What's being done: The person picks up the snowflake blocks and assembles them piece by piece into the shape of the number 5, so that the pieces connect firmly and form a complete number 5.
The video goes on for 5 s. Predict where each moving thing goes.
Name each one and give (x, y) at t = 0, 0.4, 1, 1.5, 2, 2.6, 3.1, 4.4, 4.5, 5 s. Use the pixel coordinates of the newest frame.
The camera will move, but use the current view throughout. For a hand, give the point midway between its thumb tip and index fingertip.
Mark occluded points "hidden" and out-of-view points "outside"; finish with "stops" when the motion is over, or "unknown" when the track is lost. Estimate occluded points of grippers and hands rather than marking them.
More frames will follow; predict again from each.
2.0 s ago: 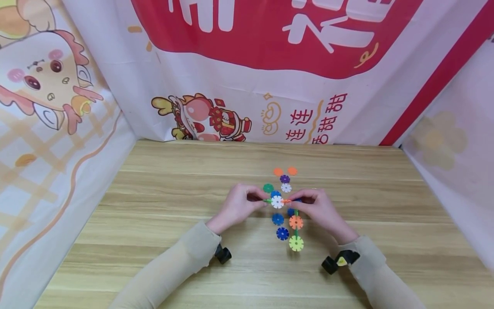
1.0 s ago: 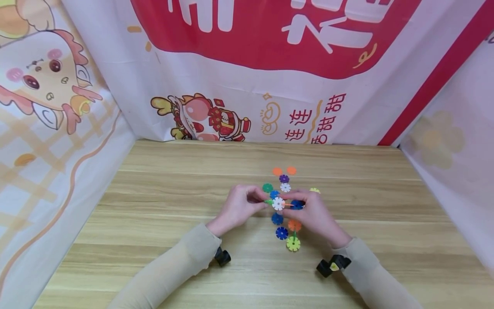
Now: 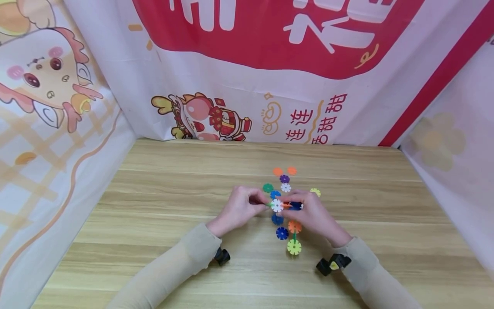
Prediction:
multicolored snowflake block assembly: (291, 218) (291, 216) (299, 213) (300, 213) (301, 213) (302, 211) (299, 212) (298, 206) (295, 200) (289, 185)
green snowflake block: (269, 188) (269, 188) (269, 188) (269, 187) (268, 186) (271, 193) (267, 198) (269, 205) stops
left hand: (265, 206) (266, 202) (265, 184) (265, 186) (265, 187) (265, 194) (264, 196) (266, 204) stops
right hand: (274, 207) (275, 203) (283, 201) (284, 200) (285, 200) (286, 198) (283, 201) (281, 198) (281, 194) (293, 189)

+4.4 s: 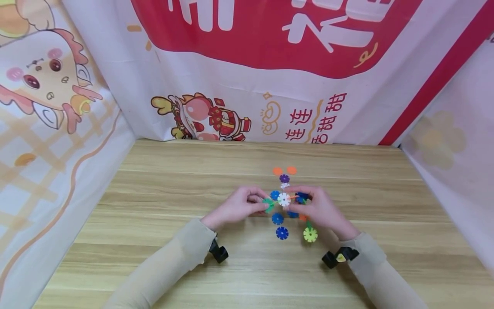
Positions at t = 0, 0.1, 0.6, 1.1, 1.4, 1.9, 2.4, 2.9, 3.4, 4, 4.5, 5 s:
multicolored snowflake block assembly: (297, 206) (295, 199) (288, 185) (283, 183) (278, 180) (270, 177) (269, 174) (270, 172) (272, 172) stops
green snowflake block: (269, 205) (268, 207) (266, 205) (268, 208) (266, 206) (260, 200) (259, 195) (260, 194) stops
yellow snowflake block: (315, 192) (315, 192) (315, 192) (315, 192) (315, 192) (315, 192) (314, 191) (308, 193) (286, 192) (274, 196) stops
left hand: (266, 203) (267, 205) (263, 204) (265, 210) (264, 207) (257, 200) (256, 196) (257, 195) (259, 195) stops
right hand: (281, 198) (280, 194) (293, 189) (294, 185) (290, 180) (290, 173) (312, 188) (306, 192) (285, 192) (274, 196) stops

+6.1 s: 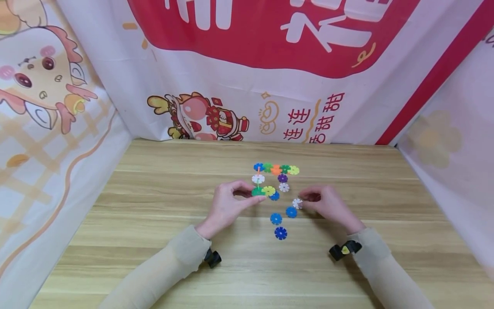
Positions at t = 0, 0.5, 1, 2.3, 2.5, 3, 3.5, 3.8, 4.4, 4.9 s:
white snowflake block: (297, 203) (298, 202) (293, 194) (279, 194) (279, 194) stops
right hand: (295, 199) (294, 202) (290, 194) (276, 189) stops

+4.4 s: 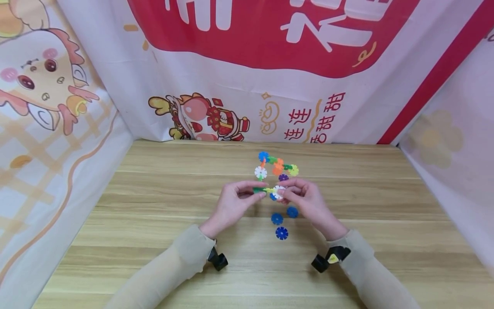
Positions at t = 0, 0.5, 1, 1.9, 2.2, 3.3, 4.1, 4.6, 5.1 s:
multicolored snowflake block assembly: (269, 169) (268, 170) (268, 166) (270, 168) (267, 169) (262, 171) (260, 185) (275, 205) (268, 205)
green snowflake block: (259, 190) (258, 190) (256, 189) (260, 187) (262, 190) (272, 191) (275, 201) (286, 188) (282, 192)
yellow snowflake block: (269, 191) (268, 189) (267, 188) (269, 187) (270, 190) (279, 186) (277, 194) (279, 184) (275, 186)
white snowflake block: (277, 192) (276, 191) (275, 189) (277, 187) (278, 187) (285, 180) (278, 185) (270, 177) (267, 179)
left hand: (261, 189) (261, 190) (261, 188) (254, 186) (255, 188) (259, 199) (272, 185) (264, 182) (261, 181)
right hand: (275, 187) (274, 186) (273, 184) (276, 183) (277, 182) (284, 177) (278, 182) (288, 179) (286, 207)

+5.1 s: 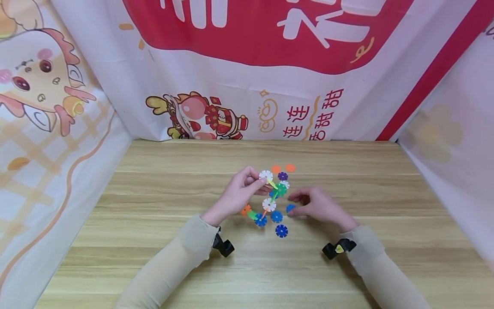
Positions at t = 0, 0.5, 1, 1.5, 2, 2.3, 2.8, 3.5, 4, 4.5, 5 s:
multicolored snowflake block assembly: (267, 203) (262, 207) (256, 214) (252, 213) (252, 214) (252, 217) (253, 219) (253, 219) (249, 217) stops
green snowflake block: (280, 190) (276, 195) (272, 206) (268, 208) (270, 208) (270, 210) (272, 211) (271, 213) (266, 210) (264, 214) (265, 216)
yellow snowflake block: (273, 185) (269, 187) (269, 198) (267, 200) (267, 200) (268, 202) (269, 203) (270, 204) (264, 201) (264, 205) (265, 206)
white snowflake block: (266, 177) (265, 178) (267, 187) (267, 188) (267, 188) (267, 190) (268, 192) (270, 193) (263, 190) (265, 194) (267, 196)
blue snowflake block: (291, 209) (293, 212) (285, 188) (280, 185) (278, 188) (277, 190) (276, 191) (278, 192) (285, 182) (276, 186) (275, 188)
left hand: (260, 180) (259, 179) (262, 185) (261, 187) (262, 187) (263, 189) (263, 190) (266, 192) (261, 190) (262, 193) (263, 193)
right hand: (285, 205) (286, 205) (283, 184) (279, 186) (277, 188) (276, 190) (275, 191) (274, 194) (281, 183) (275, 186) (275, 187)

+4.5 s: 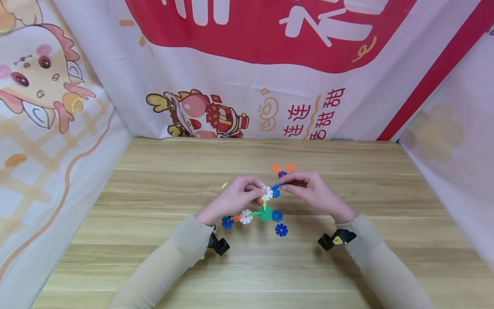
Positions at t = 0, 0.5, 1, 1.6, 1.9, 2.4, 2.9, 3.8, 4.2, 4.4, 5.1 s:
multicolored snowflake block assembly: (246, 216) (246, 216) (248, 223) (245, 214) (243, 215) (242, 216) (242, 215) (241, 215) (239, 215) (242, 211) (237, 219)
green snowflake block: (265, 213) (265, 215) (269, 222) (264, 213) (262, 213) (260, 214) (260, 215) (259, 212) (257, 212) (259, 209) (254, 216)
yellow snowflake block: (265, 204) (265, 205) (268, 212) (264, 203) (262, 203) (260, 205) (260, 205) (259, 203) (258, 204) (260, 201) (252, 207)
white snowflake block: (266, 193) (268, 195) (271, 201) (267, 193) (264, 193) (263, 194) (263, 194) (262, 193) (261, 193) (263, 191) (254, 197)
blue snowflake block: (278, 185) (277, 187) (278, 194) (274, 185) (270, 187) (270, 188) (270, 188) (267, 187) (266, 189) (268, 185) (259, 189)
blue snowflake block: (276, 193) (276, 193) (276, 193) (276, 193) (275, 191) (279, 180) (281, 180) (276, 183) (275, 184) (276, 179) (267, 182)
left hand: (263, 192) (264, 192) (266, 197) (262, 189) (259, 190) (258, 190) (258, 190) (257, 189) (257, 188) (258, 185) (261, 180)
right hand: (277, 185) (276, 186) (279, 191) (274, 185) (270, 191) (274, 179) (278, 177) (274, 178) (272, 178) (273, 173) (268, 173)

